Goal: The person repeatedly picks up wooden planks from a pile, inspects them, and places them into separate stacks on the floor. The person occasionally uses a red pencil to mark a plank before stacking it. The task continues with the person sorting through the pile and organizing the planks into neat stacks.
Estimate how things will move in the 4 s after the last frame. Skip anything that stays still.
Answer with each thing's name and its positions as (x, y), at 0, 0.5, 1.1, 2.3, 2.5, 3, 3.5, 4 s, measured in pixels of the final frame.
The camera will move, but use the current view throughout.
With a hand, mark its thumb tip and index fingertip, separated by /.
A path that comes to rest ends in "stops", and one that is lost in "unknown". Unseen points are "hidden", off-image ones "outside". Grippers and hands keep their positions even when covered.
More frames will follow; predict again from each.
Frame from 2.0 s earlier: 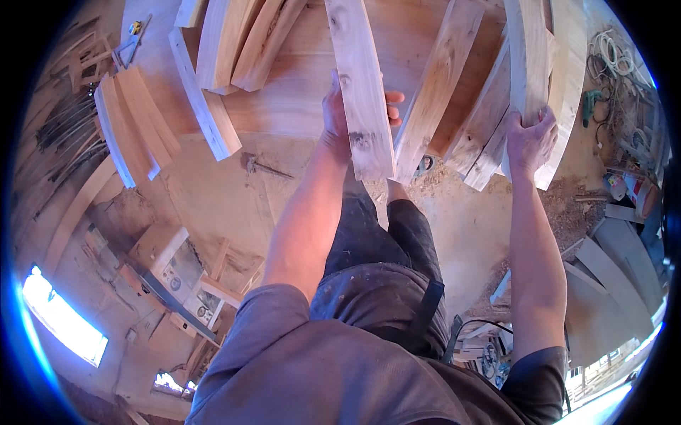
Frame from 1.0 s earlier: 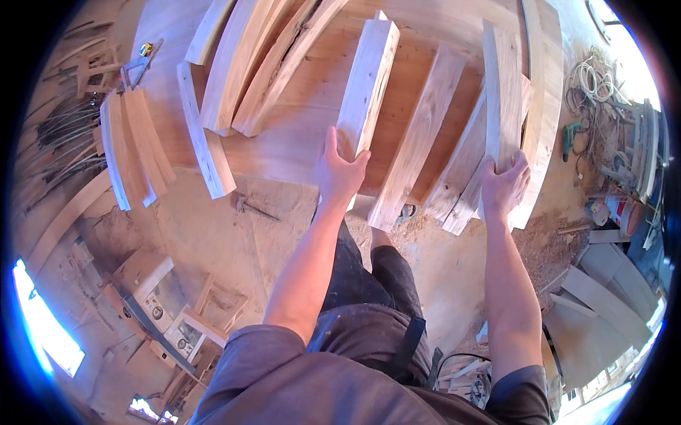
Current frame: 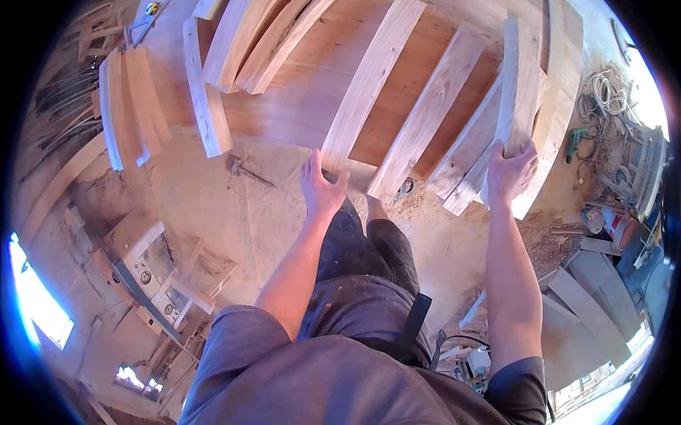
knotty wooden plank with small splits: (367, 80) (359, 77) (352, 70) (353, 68) (348, 75) (361, 88) (370, 90) (378, 97)
pale wooden plank: (517, 98) (517, 95) (515, 95) (515, 101) (514, 100) (514, 102) (513, 99) (513, 112)
left hand: (344, 174)/(316, 150) (331, 164)/(317, 140) (333, 93)/(326, 94) (360, 78)/(333, 54) (350, 83)/(343, 62) (356, 90)/(355, 73) (361, 94)/(364, 75) (378, 88)/(375, 71)

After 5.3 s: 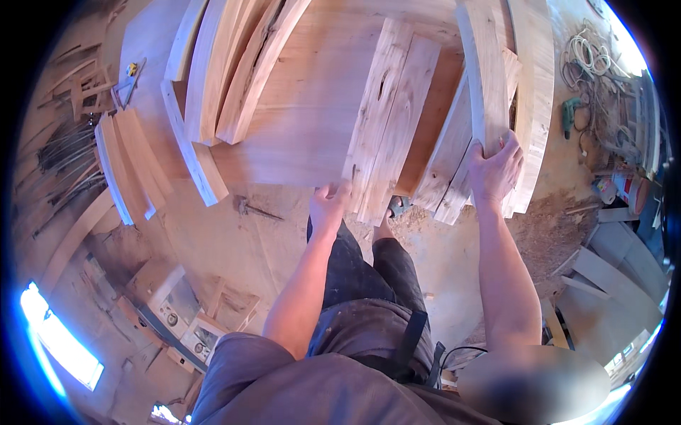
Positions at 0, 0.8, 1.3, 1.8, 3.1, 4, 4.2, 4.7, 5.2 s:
knotty wooden plank with small splits: (375, 112) (374, 109) (377, 107) (373, 117) (346, 113) (327, 88) (334, 88) (375, 99) (364, 102)
left hand: (351, 185)/(343, 189) (348, 181)/(340, 179) (354, 185)/(348, 181) (355, 206)/(348, 192) (328, 181)/(297, 163) (324, 127)/(300, 102) (331, 128)/(302, 101) (385, 144)/(349, 111) (385, 161)/(360, 112)

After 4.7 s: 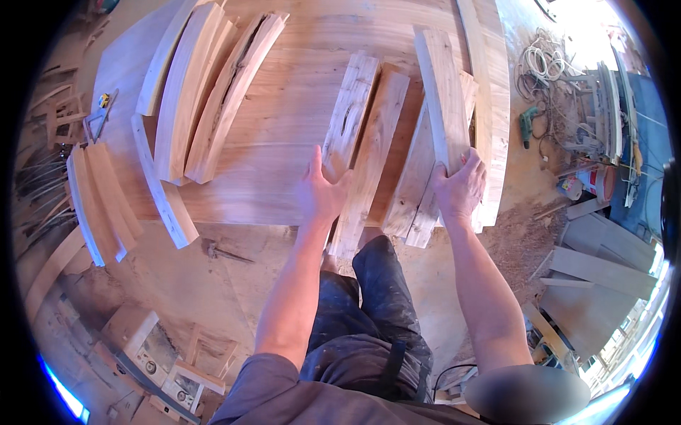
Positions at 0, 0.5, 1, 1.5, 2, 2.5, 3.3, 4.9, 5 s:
knotty wooden plank with small splits: (343, 133) (332, 136) (281, 135) (280, 141) (283, 144) (285, 138) (280, 136) (289, 152) (287, 149)
wooden plank with oval grain: (370, 159) (360, 153) (306, 149) (308, 152) (315, 145) (312, 152) (306, 149) (316, 159) (316, 159)
pale wooden plank: (448, 112) (448, 114) (450, 115) (436, 121) (436, 121) (436, 121) (452, 114) (456, 118) (457, 118)
red pencil: hidden hidden hidden (337, 167) (311, 165) (315, 144) hidden hidden hidden
left hand: (354, 176)/(317, 146) (355, 193)/(329, 146) (293, 187)/(261, 149) (298, 186)/(265, 151) (300, 188)/(266, 152) (300, 189)/(268, 153) (292, 186)/(265, 155) (271, 199)/(242, 186) (267, 194)/(237, 183)
right hand: (446, 167)/(470, 152) (446, 166)/(471, 150) (451, 165)/(478, 148) (348, 139)/(336, 144) (299, 153)/(297, 158) (308, 140)/(304, 142) (464, 119)/(474, 118) (467, 114)/(477, 114) (468, 114)/(477, 113)

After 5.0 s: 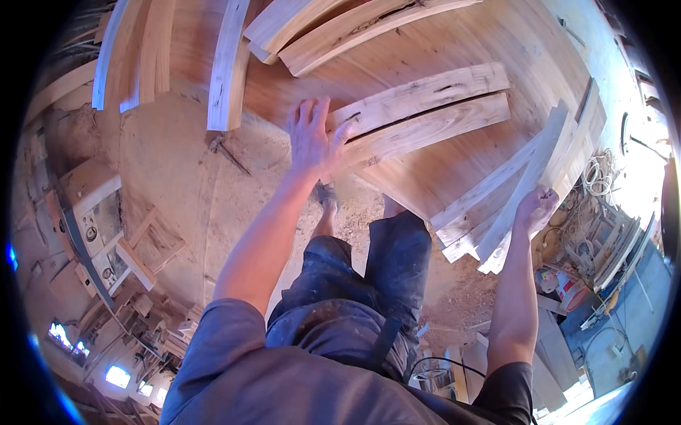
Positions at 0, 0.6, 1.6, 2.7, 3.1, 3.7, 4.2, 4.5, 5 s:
knotty wooden plank with small splits: (399, 103) (398, 82) (372, 64) (427, 112) (472, 110) stops
pale wooden plank: (535, 183) (536, 180) (533, 180) (534, 179) (536, 177) (530, 165) (536, 168) (524, 171) (391, 202)
wooden plank with long dark crack: (367, 23) (367, 23) (367, 23) (367, 23) (367, 23) (390, 23) (397, 21) (403, 18) (400, 30)
left hand: (351, 130)/(324, 99) (324, 112)/(321, 99) (265, 100)/(292, 110) (407, 165)/(420, 113) (380, 55)/(365, 12) (367, 56)/(350, 23) (366, 54)/(349, 20) (370, 50)/(355, 17) (418, 140)/(423, 94)
right hand: (545, 187)/(547, 189) (541, 188)/(545, 190) (541, 188)/(543, 189) (540, 190)/(541, 191) (538, 192)/(540, 194) (527, 189)/(529, 191) (525, 190)/(537, 194) (499, 202)/(515, 206) (353, 239)/(377, 235)

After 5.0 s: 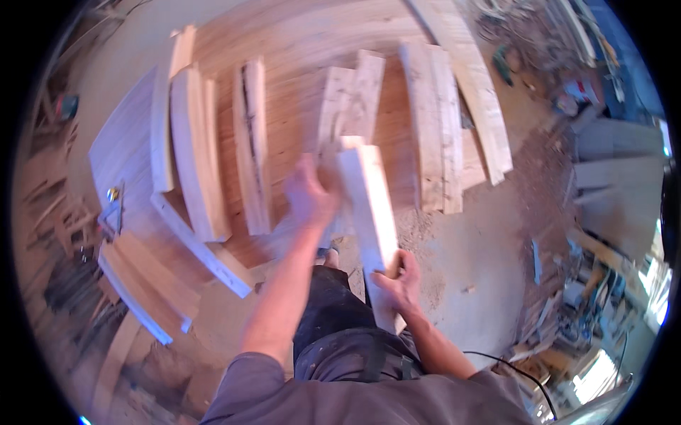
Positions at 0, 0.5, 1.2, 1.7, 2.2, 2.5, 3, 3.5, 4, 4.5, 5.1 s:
knotty wooden plank with small splits: (332, 122) (365, 130) (380, 143) stops
wooden plank with oval grain: (362, 112) (392, 124) (402, 143) stops
pale wooden plank: (375, 228) (453, 198) (429, 110) stops
smooth wooden plank with tenon: (195, 154) (195, 154) (198, 146) (220, 148) (303, 150) (305, 158) (284, 160) (278, 160) (277, 161) (286, 171) (285, 161)
left hand: (341, 180)/(308, 155) (410, 167)/(368, 132) (220, 186)/(184, 177) (239, 193)/(200, 191) (309, 200)/(297, 176) (303, 197)/(303, 174) (288, 241)/(308, 238) (292, 246)/(309, 243) (292, 246)/(309, 242) (293, 239)/(316, 223) (290, 243)/(314, 217)
right hand: (375, 275)/(391, 255) (451, 229)/(463, 214) (444, 147)/(457, 128) stops

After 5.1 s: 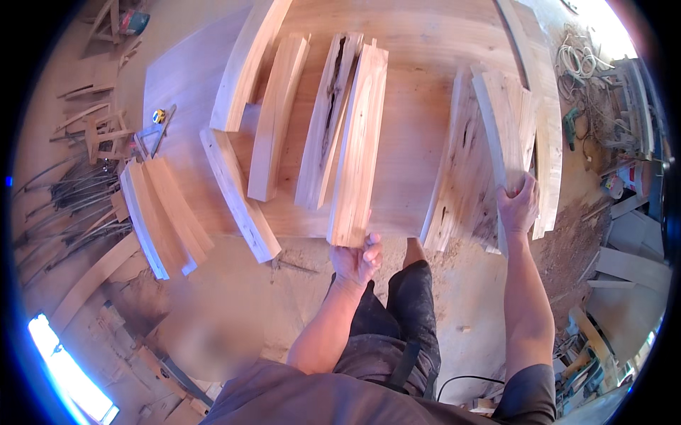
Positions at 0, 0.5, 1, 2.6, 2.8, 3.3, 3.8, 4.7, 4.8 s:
pale wooden plank: (504, 149) (504, 149) (503, 147) (510, 152) (508, 153) (507, 148) (508, 165) stops
smooth wooden plank with tenon: (360, 143) (375, 142) (402, 141) (409, 147) (408, 137) (393, 149) (390, 163) (389, 199) (381, 211)
red pencil: hidden hidden hidden hidden hidden hidden (416, 376) (403, 304) hidden
left hand: (334, 225)/(369, 208) (341, 220)/(379, 208) (386, 228)/(366, 200) (402, 206)/(379, 174) (402, 186)/(382, 151) (382, 163)/(388, 161) (383, 163)/(384, 159) (380, 217)/(388, 219) (370, 232)/(379, 227)
right hand: (506, 188)/(524, 174) (506, 189)/(525, 175) (505, 189)/(523, 175) (507, 187)/(529, 174) (506, 188)/(527, 174) (510, 186)/(529, 171) (461, 419)/(415, 421) (364, 294)/(407, 259) (368, 312)/(404, 274)

